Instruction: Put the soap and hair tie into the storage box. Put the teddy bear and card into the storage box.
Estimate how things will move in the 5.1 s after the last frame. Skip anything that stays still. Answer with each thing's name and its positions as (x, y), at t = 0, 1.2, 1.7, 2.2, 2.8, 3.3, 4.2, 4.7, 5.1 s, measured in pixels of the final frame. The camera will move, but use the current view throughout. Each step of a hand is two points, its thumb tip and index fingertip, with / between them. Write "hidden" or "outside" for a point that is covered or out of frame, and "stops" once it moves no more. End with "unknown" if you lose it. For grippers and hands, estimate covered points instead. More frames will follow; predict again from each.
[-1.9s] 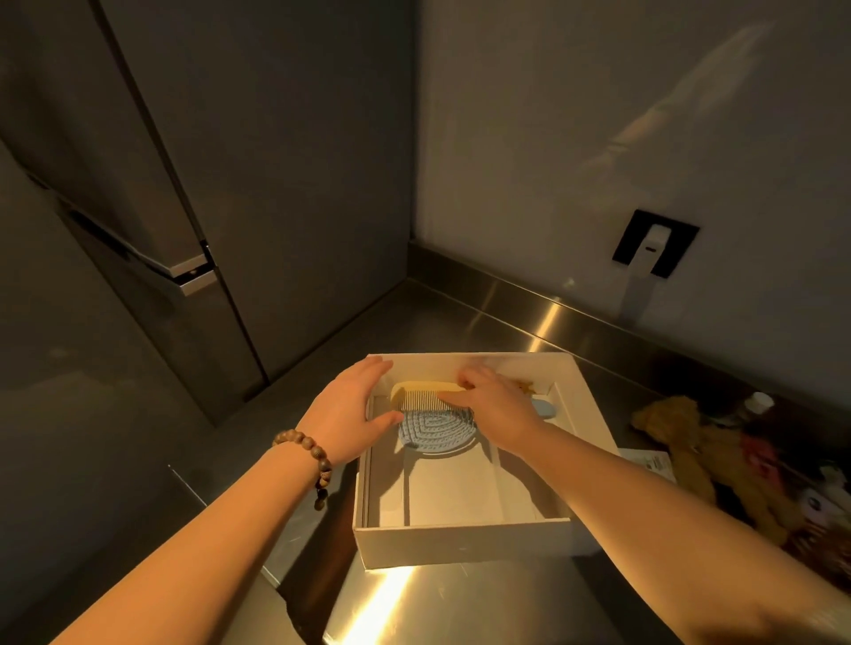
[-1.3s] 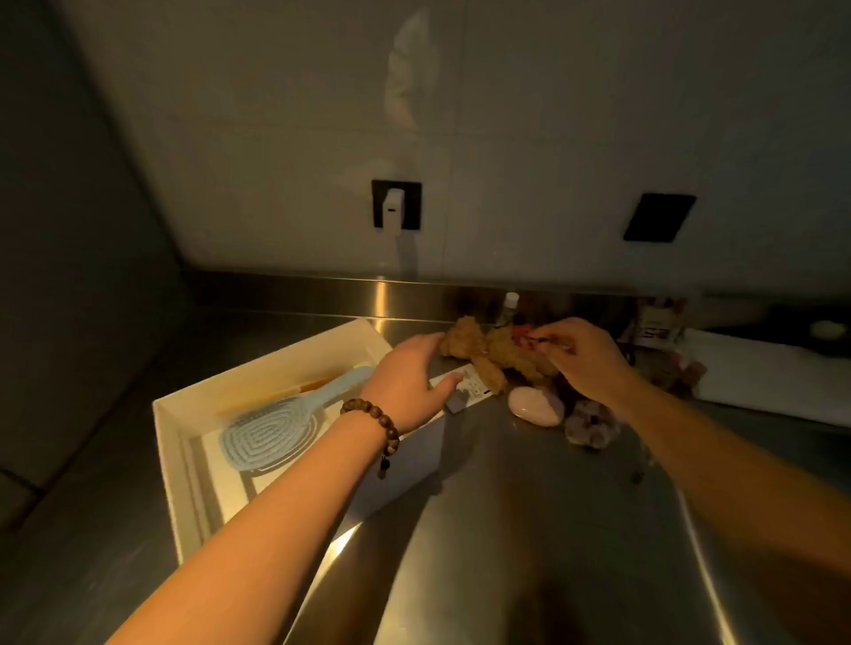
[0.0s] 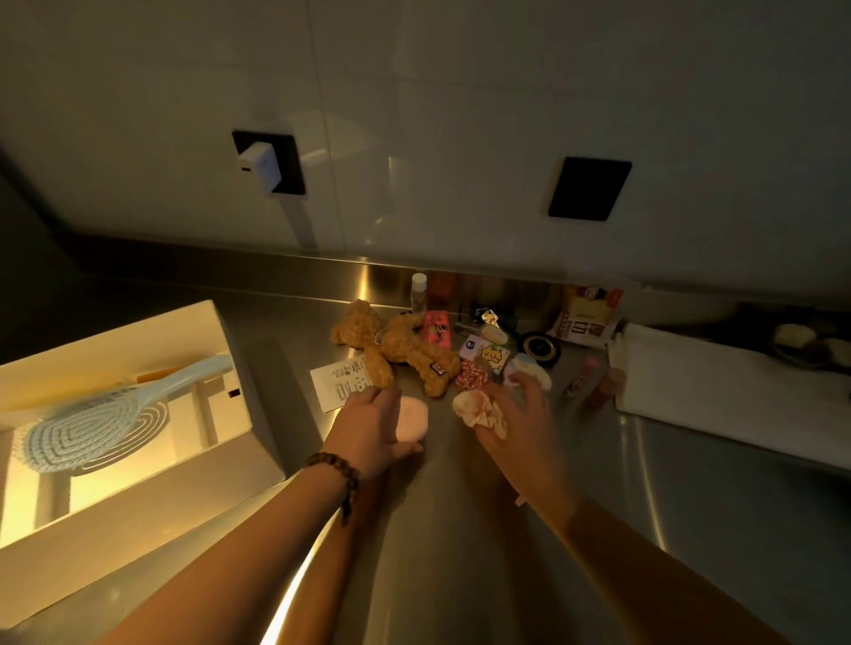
pink oval soap: (410, 418) (183, 345) (137, 452) (147, 482) (143, 466) stops
floral and red checked scrunchies: (477, 399) (305, 295) (156, 340) (173, 349) (167, 364) (172, 396) (179, 404) stops
white printed card: (342, 382) (342, 382) (342, 382) (342, 382) (342, 382) (342, 382) (342, 382) (357, 378) (369, 376)
left hand: (421, 443)/(398, 385) (211, 368)/(162, 311) (134, 479)/(158, 412) (130, 496)/(183, 430) (108, 437)/(123, 391) (80, 417)/(70, 363) (325, 349)/(313, 301) (395, 379)/(351, 325) (386, 396)/(349, 346)
right hand: (475, 421)/(483, 379) (308, 306)/(295, 282) (145, 350)/(144, 315) (155, 358)/(156, 324) (142, 376)/(137, 341) (124, 428)/(147, 361) (365, 340)/(355, 340) (393, 354)/(396, 321) (400, 339)/(395, 311)

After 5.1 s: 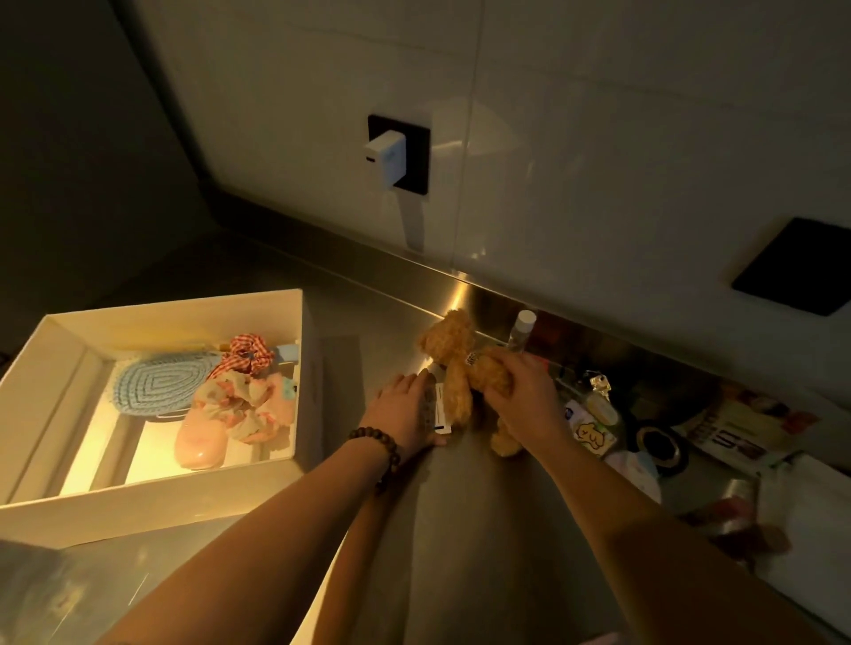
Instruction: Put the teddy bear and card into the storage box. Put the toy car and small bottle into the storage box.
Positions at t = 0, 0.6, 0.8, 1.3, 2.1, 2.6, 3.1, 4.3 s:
brown teddy bear: (475, 372) (490, 363) (475, 317) (201, 296) (175, 427) stops
white printed card: (437, 410) (436, 424) (405, 403) outside outside outside (78, 365) hidden
pastel pink pouch: (636, 475) (636, 475) hidden hidden hidden hidden hidden (614, 472)
left hand: (450, 439)/(425, 368) (433, 424)/(432, 425) (404, 406)/(407, 401) outside outside outside/(6, 314) outside (551, 466)/(534, 405)
right hand: (484, 382)/(487, 348) (503, 386)/(506, 344) (485, 343)/(488, 298) (195, 321)/(170, 269) (66, 409)/(68, 397) (60, 340)/(62, 310) (98, 347)/(127, 320) (608, 481)/(628, 447)

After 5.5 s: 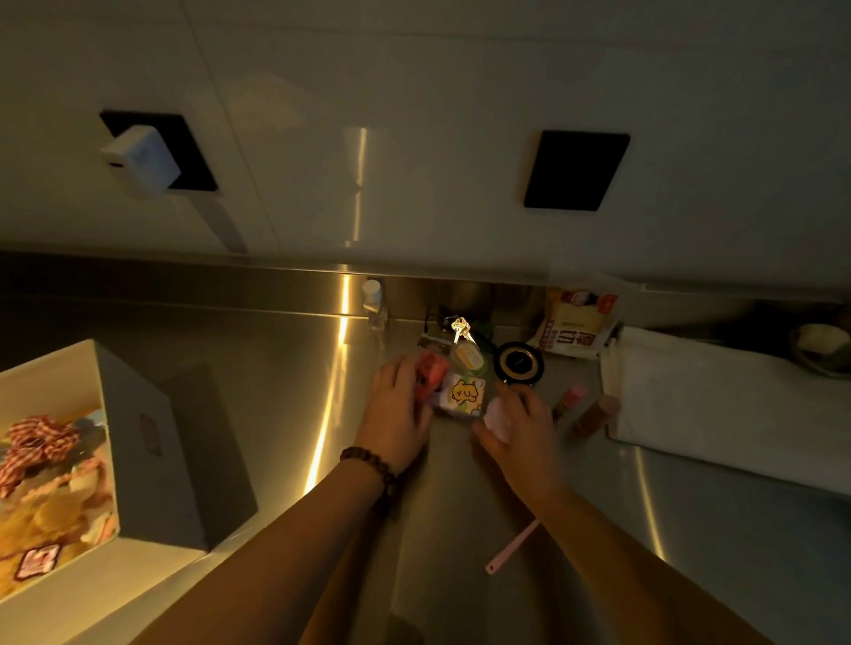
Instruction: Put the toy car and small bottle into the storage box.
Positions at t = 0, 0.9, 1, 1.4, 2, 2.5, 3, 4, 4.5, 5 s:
red packet: (429, 374) (397, 383) (399, 383) (376, 379) (326, 434) (16, 478) outside outside stops
white cartoon tissue pack: (460, 394) (405, 398) (405, 400) (386, 393) (342, 454) (47, 502) outside hidden hidden hidden
pastel pink pouch: (499, 418) (456, 358) (454, 357) (434, 377) (434, 414) (116, 464) outside outside outside outside
small round clear container: (467, 356) hidden hidden hidden hidden (151, 420) outside outside outside outside
left hand: (428, 396)/(425, 351) (413, 394)/(384, 370) (414, 396)/(387, 371) (392, 396)/(364, 370) (348, 458)/(309, 421) (58, 511)/outside outside outside outside outside
right hand: (474, 425)/(497, 381) (451, 362)/(464, 331) (452, 362)/(463, 332) (436, 382)/(434, 344) (432, 393)/(431, 383) (168, 423)/(143, 381) outside outside outside outside

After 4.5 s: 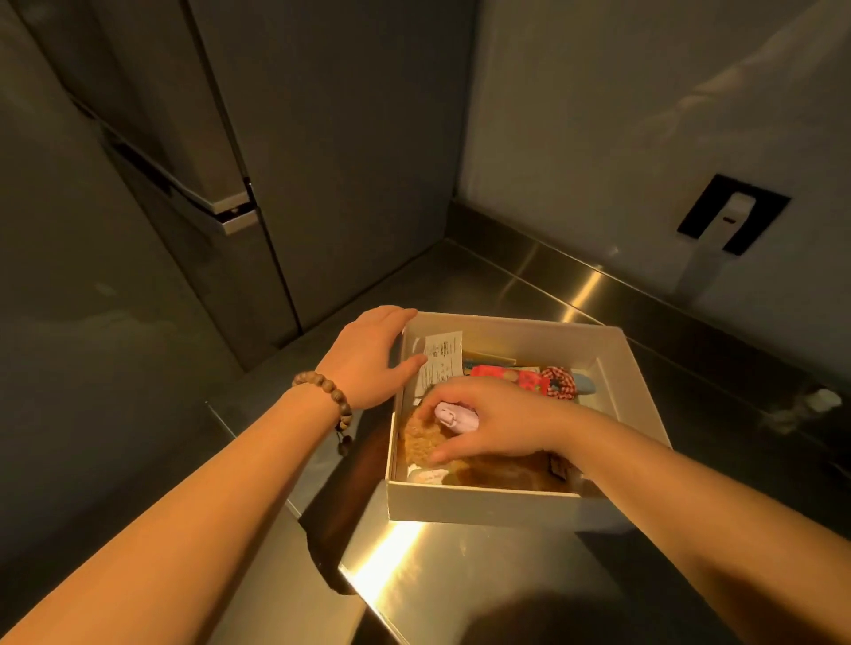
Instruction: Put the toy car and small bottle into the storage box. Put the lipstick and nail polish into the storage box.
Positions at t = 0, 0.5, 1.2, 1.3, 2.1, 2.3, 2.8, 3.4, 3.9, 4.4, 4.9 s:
pastel pink pouch: (456, 418) (460, 364) hidden hidden hidden hidden hidden hidden hidden (420, 374) (420, 374)
thin pink eyebrow razor: outside outside outside outside outside outside outside outside outside outside (551, 319)
pink-capped lip gloss: outside outside outside outside outside outside outside outside outside outside (565, 322)
brown lipstick tube: outside outside outside outside outside outside outside outside outside outside (655, 362)
left hand: (427, 353)/(418, 306) (425, 353)/(415, 307) (469, 347)/(461, 284) (521, 356)/(513, 290) outside outside outside outside outside outside (573, 332)/(575, 335)
right hand: (424, 446)/(416, 417) (441, 339)/(452, 334) (491, 325)/(488, 314) (541, 333)/(544, 307) outside outside outside outside outside outside (644, 358)/(655, 342)

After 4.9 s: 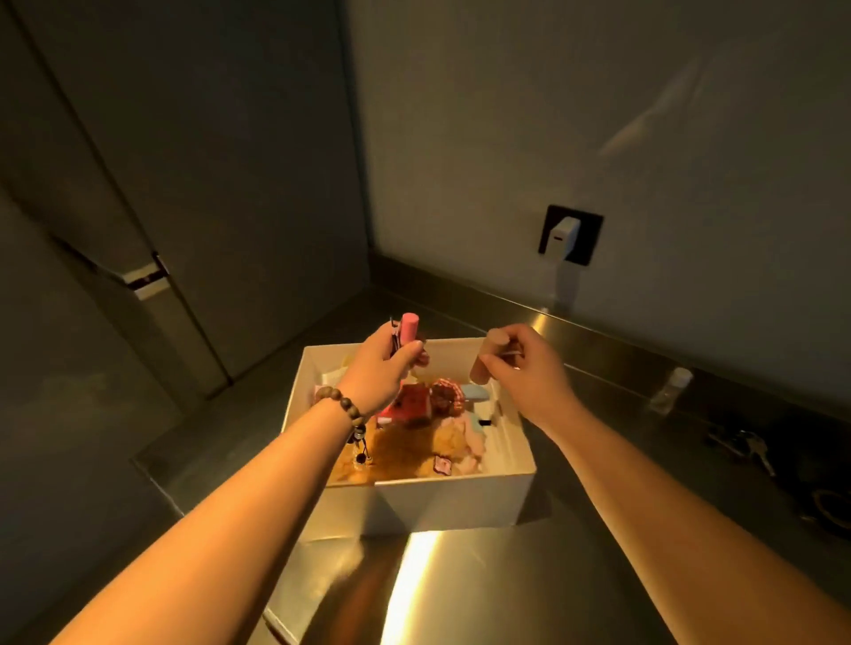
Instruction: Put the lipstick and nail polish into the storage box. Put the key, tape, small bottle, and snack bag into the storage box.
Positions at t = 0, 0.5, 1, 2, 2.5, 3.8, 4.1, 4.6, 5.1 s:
thin pink eyebrow razor: (395, 330) (387, 321) (382, 329) (393, 336) (416, 344) (473, 431) hidden hidden hidden
pink-capped lip gloss: (410, 331) (406, 326) (403, 333) (419, 362) hidden (491, 382) stops
brown lipstick tube: (489, 355) (469, 357) (474, 367) (475, 364) (475, 369) (475, 369) (475, 369) hidden hidden
bunch of keys: (747, 446) (747, 446) (747, 446) (747, 446) (747, 446) (747, 446) (747, 446) (747, 446) (772, 464)
left hand: (419, 339)/(422, 341) (409, 330)/(410, 333) (404, 334)/(407, 336) (412, 339)/(422, 346) (432, 348)/(436, 362) (451, 375)/(444, 336) (582, 406)/(563, 354) (812, 524)/(771, 456) (783, 490)/(773, 433)
right hand: (481, 353)/(487, 338) (461, 352)/(463, 349) (472, 362)/(467, 369) (474, 370)/(473, 370) (449, 347)/(450, 325) (478, 391)/(474, 367) (612, 442)/(620, 410) outside (792, 512)/(820, 479)

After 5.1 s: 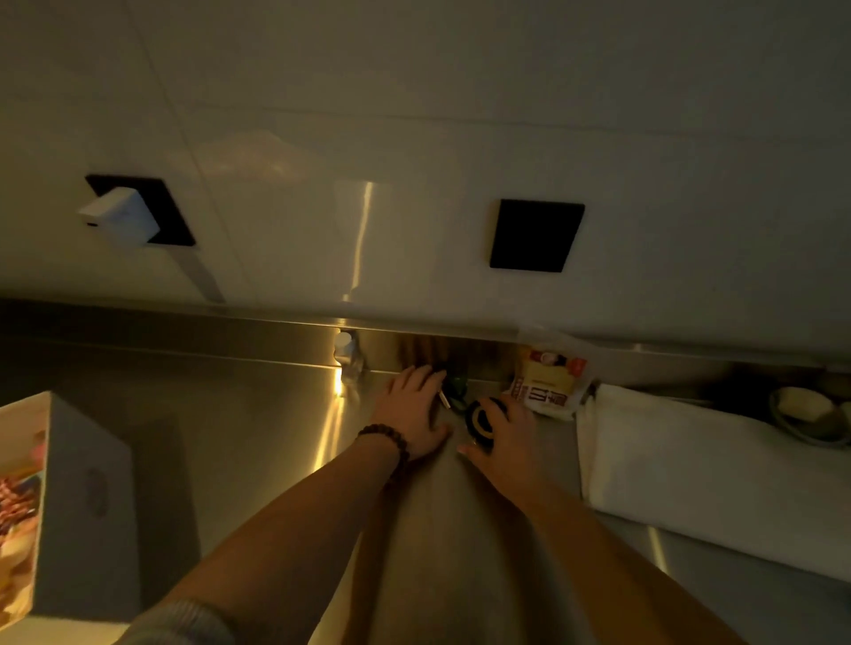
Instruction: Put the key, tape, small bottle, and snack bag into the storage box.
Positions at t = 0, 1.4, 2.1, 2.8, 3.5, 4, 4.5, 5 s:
bunch of keys: (449, 394) (296, 429) outside outside outside outside outside hidden
round black case with gold ring: (485, 420) (390, 422) outside (20, 600) stops
left hand: (450, 421)/(441, 365) (261, 427)/(273, 407) outside outside outside outside (319, 445)/(303, 378) (392, 424)/(365, 378)
right hand: (458, 440)/(480, 396) (356, 466)/(369, 404) outside outside outside outside/(8, 405) (418, 460)/(443, 426) (549, 392)/(577, 368)

